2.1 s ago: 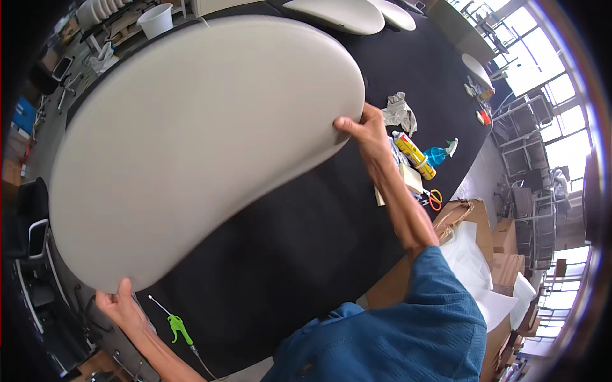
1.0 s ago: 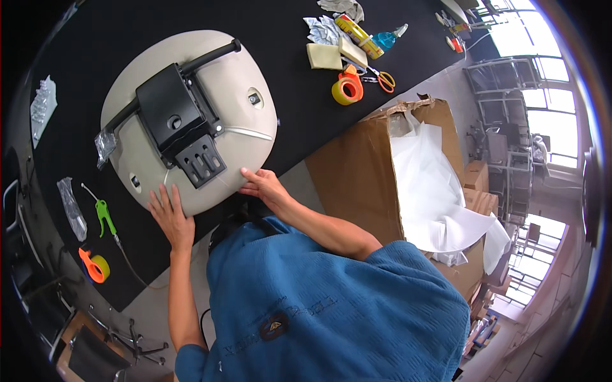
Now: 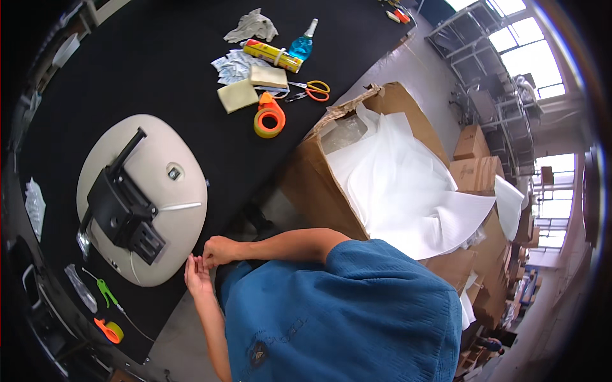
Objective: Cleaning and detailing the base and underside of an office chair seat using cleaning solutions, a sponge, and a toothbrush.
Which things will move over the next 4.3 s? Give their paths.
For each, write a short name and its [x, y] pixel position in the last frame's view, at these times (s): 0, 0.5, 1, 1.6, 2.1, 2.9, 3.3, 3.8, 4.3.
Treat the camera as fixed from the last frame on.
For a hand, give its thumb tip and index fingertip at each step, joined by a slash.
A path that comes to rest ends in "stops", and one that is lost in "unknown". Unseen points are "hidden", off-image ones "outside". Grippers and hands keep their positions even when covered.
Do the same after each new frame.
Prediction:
small black thread snips: [297, 96] [297, 95] [297, 94] [223, 231] [208, 244] [203, 243] [205, 249] [225, 246] [204, 253]
left hand: [188, 256]/[190, 254] [181, 263]/[184, 264] [192, 259]/[193, 260] [199, 257]/[201, 257] [202, 254]/[204, 255] [203, 254]/[207, 254] [204, 260]/[211, 260] [242, 317]/[243, 322] [151, 282]/[149, 282]
right hand: [207, 264]/[208, 265] [284, 102]/[285, 97] [298, 99]/[291, 89] [229, 232]/[230, 235] [210, 240]/[214, 246] [204, 241]/[207, 241] [207, 246]/[211, 248] [226, 245]/[224, 245] [207, 257]/[204, 252]

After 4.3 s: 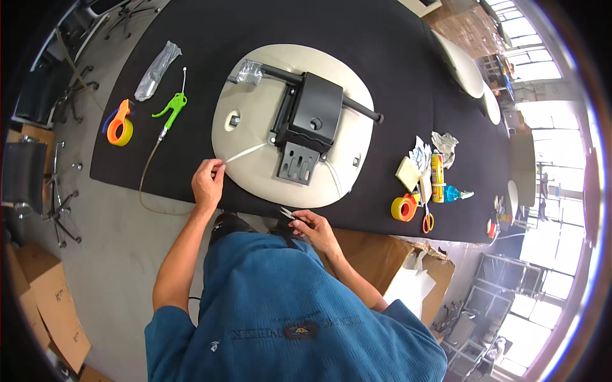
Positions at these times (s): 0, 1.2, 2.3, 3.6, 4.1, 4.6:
small black thread snips: [290, 215] [233, 175] [233, 176] [256, 199] [252, 202] [256, 205]
left hand: [222, 166]/[220, 163] [225, 168]/[223, 169] [225, 169]/[224, 170] [210, 132]/[220, 128] [212, 145]/[213, 129] [215, 138]/[223, 127]
right hand: [294, 222]/[291, 214] [240, 178]/[233, 182] [240, 176]/[231, 181] [260, 201]/[255, 199] [258, 207]/[251, 205] [261, 212]/[255, 209]

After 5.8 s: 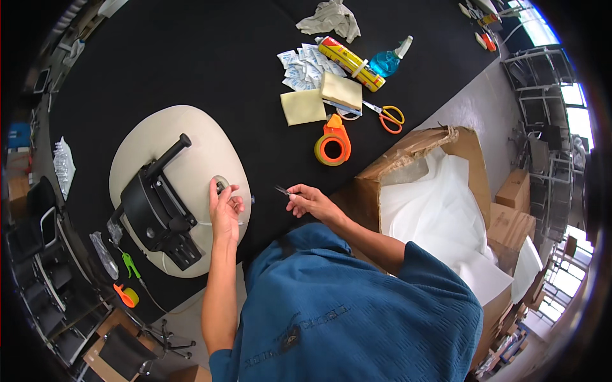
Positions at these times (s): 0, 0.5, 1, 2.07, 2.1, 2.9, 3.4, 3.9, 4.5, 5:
small black thread snips: [284, 191] [283, 189] [285, 185] [272, 187] [274, 188] [357, 123] [354, 131] stops
green air blow gun: [130, 265] [130, 265] [130, 265] [130, 265] [130, 265] [130, 265] [130, 265] [132, 264] [154, 271] [196, 292]
left hand: [228, 188]/[214, 177] [238, 189]/[226, 180] [231, 204]/[231, 203] [230, 210]/[222, 205] [228, 210]/[220, 204] [258, 226]/[250, 218] [168, 282]/[159, 282] [151, 283]/[155, 284] [190, 303]/[200, 305] [181, 252]/[157, 241]
right hand: [291, 195]/[286, 194] [290, 193]/[285, 193] [293, 190]/[289, 190] [281, 193]/[276, 189] [279, 195]/[274, 189] [363, 131]/[363, 129] [355, 147]/[354, 143] [254, 242]/[249, 239] [165, 285]/[171, 268] [211, 294]/[229, 295]

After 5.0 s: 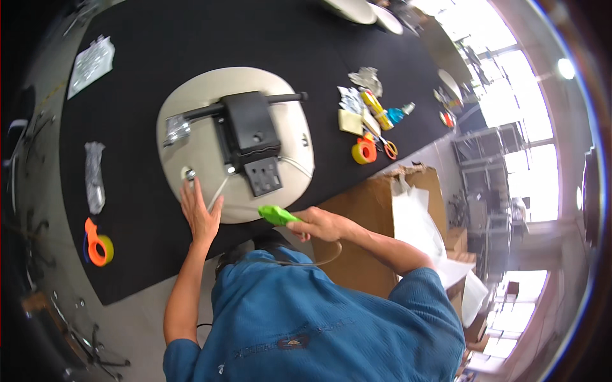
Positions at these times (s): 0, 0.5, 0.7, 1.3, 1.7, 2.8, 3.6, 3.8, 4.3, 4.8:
green air blow gun: [277, 216] [356, 167] [353, 137] [281, 76] [265, 77] [294, 181] [306, 225] [295, 227] [305, 236] [195, 190]
left hand: [220, 198]/[195, 177] [224, 195]/[201, 170] [227, 190]/[212, 166] [230, 188]/[214, 162] [216, 182]/[198, 161] [232, 183]/[218, 160] [235, 217]/[220, 190] [212, 204]/[188, 183] [196, 210]/[181, 199] [238, 235]/[239, 224]
right hand: [287, 224]/[296, 235] [360, 175]/[345, 180] [356, 147]/[342, 154] [289, 82]/[283, 95] [272, 82]/[270, 97] [313, 200]/[307, 193] [301, 251]/[302, 262] [293, 246]/[293, 250] [313, 248]/[315, 254] [201, 207]/[192, 205]

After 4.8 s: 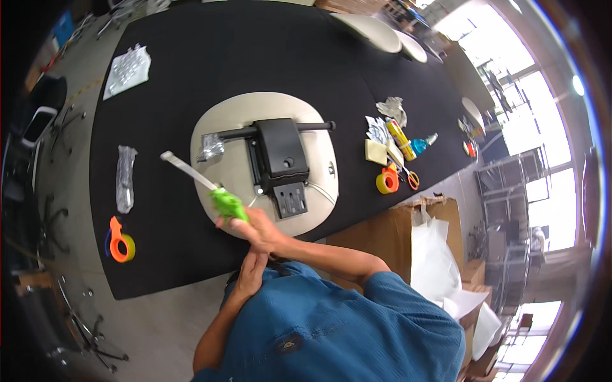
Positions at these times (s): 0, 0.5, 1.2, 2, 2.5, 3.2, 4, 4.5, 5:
green air blow gun: [228, 204] [173, 196] [154, 187] stops
thick pale yellow sponge: [395, 154] [395, 154] [395, 154] [393, 145] [361, 178] [352, 173] [389, 152] [389, 153] [374, 165]
blue spray bottle: [419, 146] [419, 146] [419, 146] [419, 146] [419, 146] [433, 144] [431, 170] [426, 175] [432, 152]
left hand: [260, 252]/[262, 242] [174, 230]/[182, 229] [184, 229]/[166, 218] [302, 245]/[297, 243] [363, 176]/[354, 173] [357, 181]/[348, 174] [391, 164]/[385, 154] [391, 164]/[384, 154] [375, 170]/[366, 165]
right hand: [230, 221]/[221, 218] [263, 252]/[257, 241] [333, 220]/[326, 215] [394, 154]/[394, 146] [394, 158]/[392, 153] [432, 134]/[435, 130] [413, 160]/[406, 165] [405, 168]/[400, 171] [432, 144]/[434, 144]

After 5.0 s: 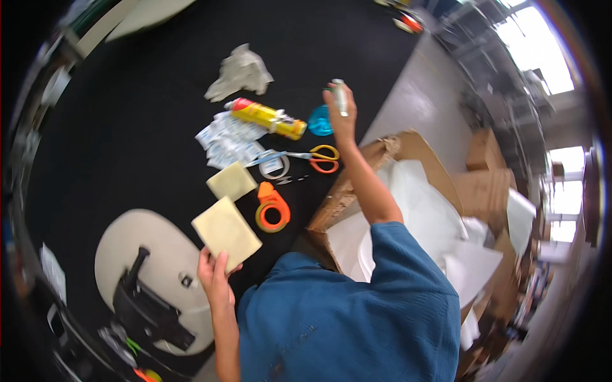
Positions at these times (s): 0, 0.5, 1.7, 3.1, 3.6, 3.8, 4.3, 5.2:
thick pale yellow sponge: [227, 234] [185, 264] [117, 216] [92, 261] [92, 272] [93, 296] [93, 291] [90, 287]
blue spray bottle: [325, 117] [311, 133] stops
left hand: [224, 252]/[218, 242] [215, 266]/[206, 255] [159, 304]/[135, 291] [165, 309]/[141, 294] stops
right hand: [327, 92]/[334, 85] [324, 145]/[338, 129] [143, 214]/[137, 201] [123, 246]/[114, 247] [110, 262]/[114, 255] [111, 286]/[111, 281] [112, 282]/[111, 275] [112, 283]/[108, 280]

